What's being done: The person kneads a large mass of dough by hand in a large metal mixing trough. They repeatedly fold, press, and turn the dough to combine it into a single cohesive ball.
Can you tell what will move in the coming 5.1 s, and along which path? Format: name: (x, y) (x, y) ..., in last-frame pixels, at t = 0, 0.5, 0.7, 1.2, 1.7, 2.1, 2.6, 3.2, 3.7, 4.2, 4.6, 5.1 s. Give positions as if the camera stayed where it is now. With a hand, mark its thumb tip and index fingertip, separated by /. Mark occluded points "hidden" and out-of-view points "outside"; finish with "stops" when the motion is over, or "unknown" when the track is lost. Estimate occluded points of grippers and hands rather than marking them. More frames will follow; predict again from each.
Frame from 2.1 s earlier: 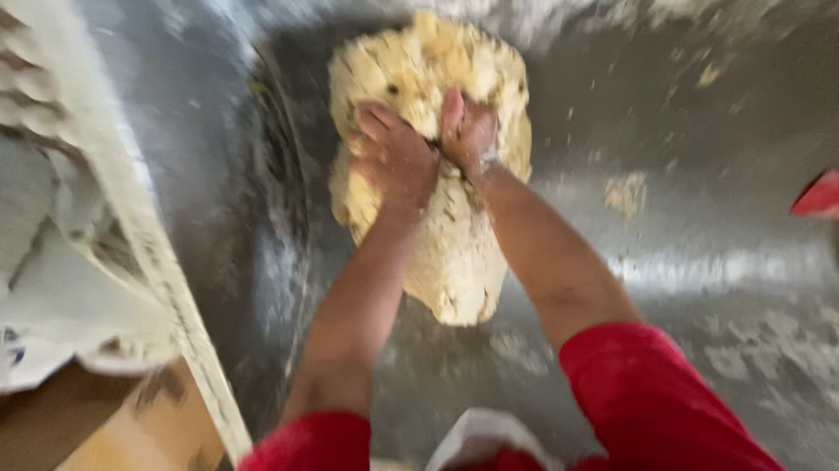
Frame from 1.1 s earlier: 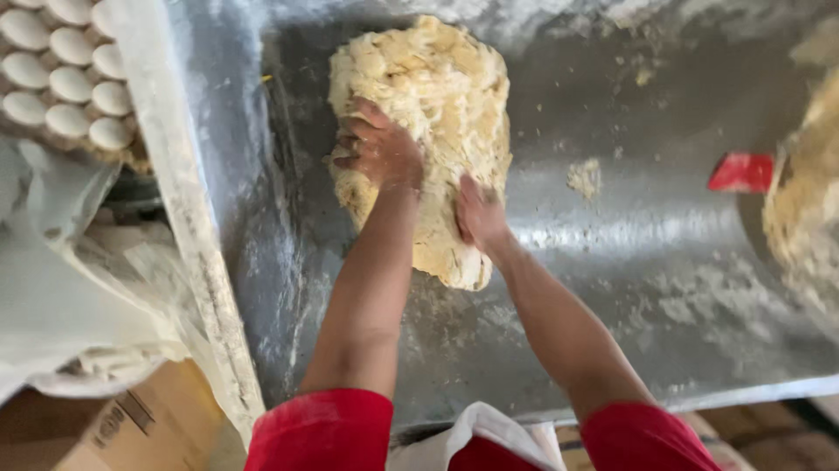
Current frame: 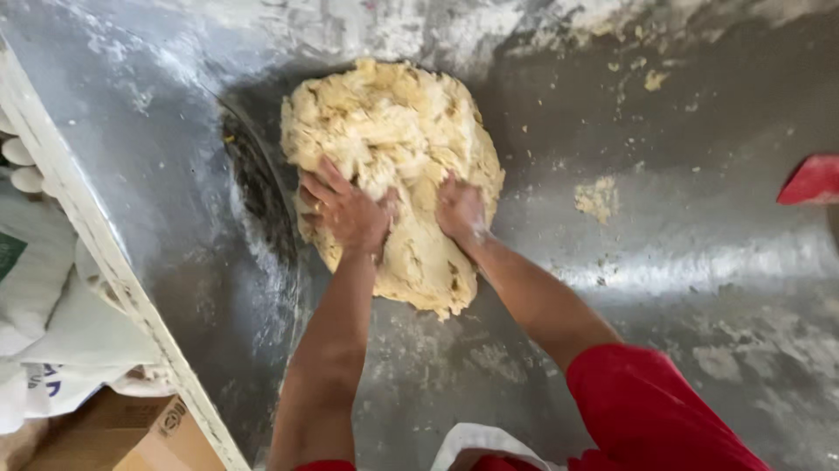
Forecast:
large mass of pale yellow dough: (391, 181) (388, 145) (395, 179) (407, 164) (395, 157) (388, 176) (383, 173) (390, 183) (410, 163) (422, 141) (404, 141) (394, 147)
left hand: (395, 199)/(323, 166) (396, 149)/(309, 127) (403, 157)/(316, 128) (408, 155)/(335, 124) (426, 239)/(339, 221) (414, 236)/(327, 233) (402, 251)/(329, 245) (438, 262)/(436, 259) (423, 254)/(425, 251) (421, 234)/(416, 230) (384, 173)/(380, 175) (404, 84)/(398, 88)
right hand: (448, 188)/(447, 201) (422, 120)/(426, 140) (488, 105)/(478, 133) (443, 235)/(448, 250) (465, 241)/(463, 240) (446, 272)/(443, 272) (445, 273)/(449, 272) (452, 280)/(458, 278) (439, 234)/(442, 230) (425, 186)/(433, 185) (406, 171)/(416, 166) (535, 193)/(530, 184)

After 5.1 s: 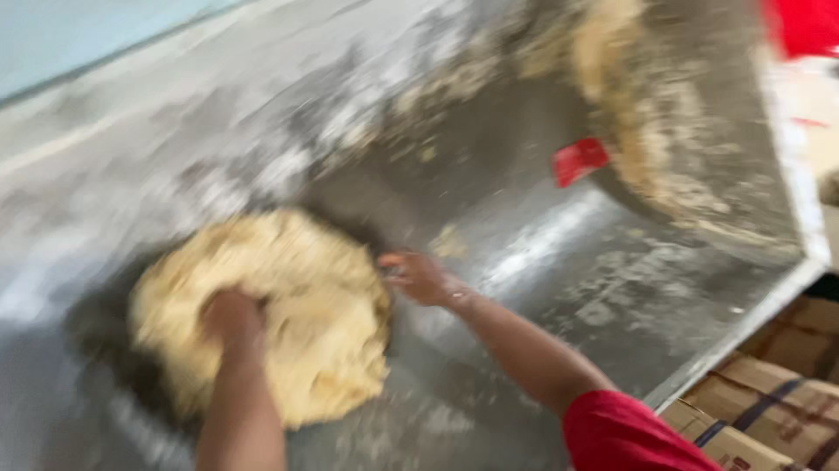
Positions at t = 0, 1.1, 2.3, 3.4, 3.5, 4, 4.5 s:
red plastic dough scraper: (579, 161) (380, 86) (386, 128) (466, 136) (469, 71) (526, 113) (512, 174)
left hand: (247, 266)/(245, 271) (406, 274)/(374, 279) (441, 273)/(430, 258) (396, 243)/(366, 236) (404, 250)/(375, 240) (428, 258)/(404, 245) (449, 250)/(431, 239)
right hand: (396, 288)/(389, 284) (414, 106)/(406, 105) (434, 170)/(427, 171) (492, 160)/(481, 144) (486, 108)/(482, 84) (529, 193)/(525, 184) (509, 204)/(507, 192)

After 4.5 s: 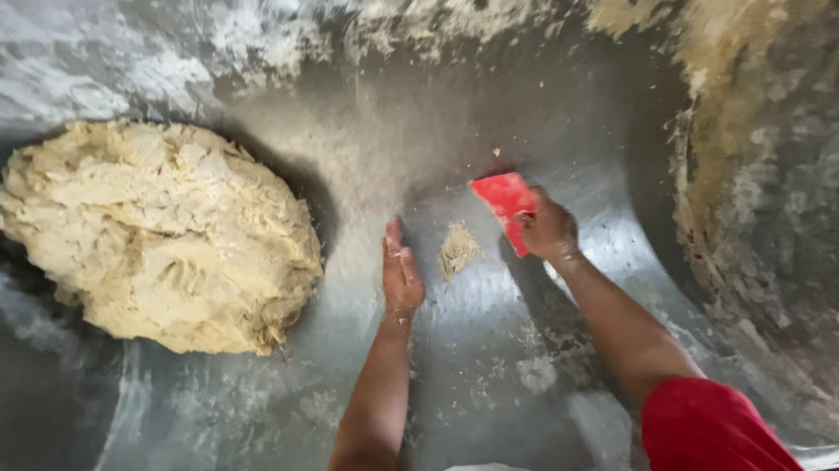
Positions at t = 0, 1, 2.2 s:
large mass of pale yellow dough: (165, 237) (165, 237) (140, 197)
red plastic dough scraper: (507, 205) (176, 315) (117, 218)
small clump of dough scraps: (456, 249) (160, 328) hidden
left hand: (410, 248)/(398, 223) (173, 257)/(187, 262) (153, 257)/(180, 275)
right hand: (512, 215)/(518, 198) (200, 342)/(196, 316) (123, 236)/(109, 200)

